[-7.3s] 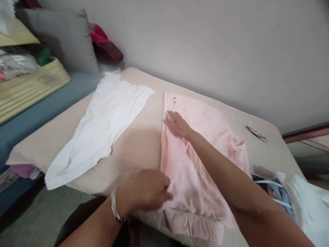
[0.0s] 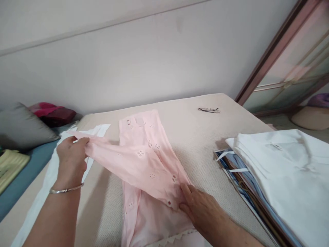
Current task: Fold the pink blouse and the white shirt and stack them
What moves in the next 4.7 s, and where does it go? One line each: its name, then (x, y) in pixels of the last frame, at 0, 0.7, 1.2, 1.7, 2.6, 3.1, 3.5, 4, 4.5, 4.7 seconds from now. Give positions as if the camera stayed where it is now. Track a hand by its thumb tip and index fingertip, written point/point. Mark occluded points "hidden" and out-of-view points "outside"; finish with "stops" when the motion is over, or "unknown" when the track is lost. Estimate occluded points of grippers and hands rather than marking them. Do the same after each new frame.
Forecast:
pink blouse: (152, 178) (154, 176) (152, 175) (152, 170) (154, 169) (156, 171) (155, 178) (154, 177) (154, 174) (156, 174)
left hand: (89, 139)/(87, 137) (143, 124)/(140, 119) (139, 141)/(137, 138) unknown
right hand: (185, 203)/(180, 192) (193, 200)/(180, 185) (185, 192)/(184, 197) (184, 194)/(185, 197) unknown

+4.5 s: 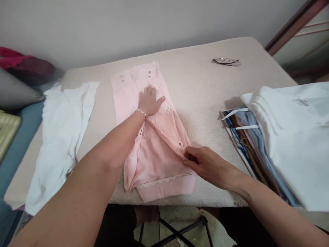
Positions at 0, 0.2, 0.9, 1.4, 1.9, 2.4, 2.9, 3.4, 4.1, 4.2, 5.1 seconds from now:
pink blouse: (153, 132) (155, 132) (153, 136) (149, 131) (150, 135) (149, 143) (148, 119) (138, 111) (148, 114) (148, 114) (150, 118)
left hand: (164, 96)/(155, 87) (164, 96)/(155, 87) (163, 96)/(155, 87) (163, 96)/(154, 87) (160, 102)/(158, 94) (153, 126)/(152, 114) (136, 90)/(136, 89) (129, 81)/(135, 80) (116, 87)/(129, 85) (114, 88)/(129, 85) unknown
right hand: (187, 160)/(191, 163) (185, 158)/(193, 163) (178, 153)/(179, 153) (164, 156)/(167, 149) (162, 161)/(159, 139) (162, 162)/(158, 141) unknown

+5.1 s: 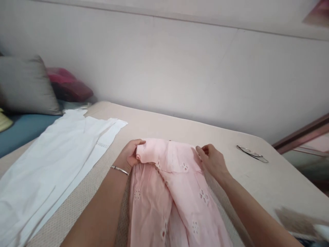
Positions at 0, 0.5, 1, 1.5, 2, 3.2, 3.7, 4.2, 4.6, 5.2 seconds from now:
pink blouse: (172, 192) (172, 196) (173, 198) (174, 198) (172, 197) (171, 199) stops
right hand: (198, 146)/(202, 152) (194, 143)/(198, 144) (192, 152)/(200, 157) (195, 148)/(197, 147) (194, 146)/(191, 137) (183, 147)/(180, 139) (177, 151)/(173, 141) (183, 148)/(177, 142) (182, 151)/(178, 151) (193, 150)/(196, 153)

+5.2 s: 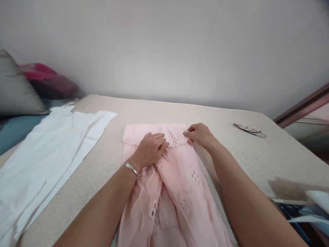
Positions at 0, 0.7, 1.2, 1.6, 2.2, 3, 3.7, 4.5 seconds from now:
pink blouse: (163, 184) (164, 184) (165, 199) outside outside outside outside outside
left hand: (167, 143)/(168, 145) (156, 137)/(156, 129) (152, 140)/(148, 128) outside/(147, 239) unknown
right hand: (184, 133)/(188, 136) (166, 140)/(165, 130) (166, 140)/(166, 129) outside outside outside outside outside

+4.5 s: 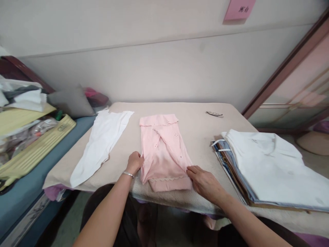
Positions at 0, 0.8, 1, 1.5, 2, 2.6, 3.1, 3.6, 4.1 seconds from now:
left hand: (143, 158)/(142, 159) (141, 173)/(139, 175) (146, 177)/(142, 178) (143, 152)/(142, 156) (141, 148)/(140, 151) (144, 152)/(143, 156) (143, 156)/(142, 161) (142, 159)/(142, 161) (137, 187)/(152, 172)
right hand: (195, 179)/(189, 178) (203, 169)/(203, 169) (197, 175)/(199, 174) (191, 156)/(193, 160) (187, 150)/(189, 155) (185, 146)/(188, 151) (188, 152)/(191, 155) (191, 156)/(192, 159) (206, 174)/(191, 163)

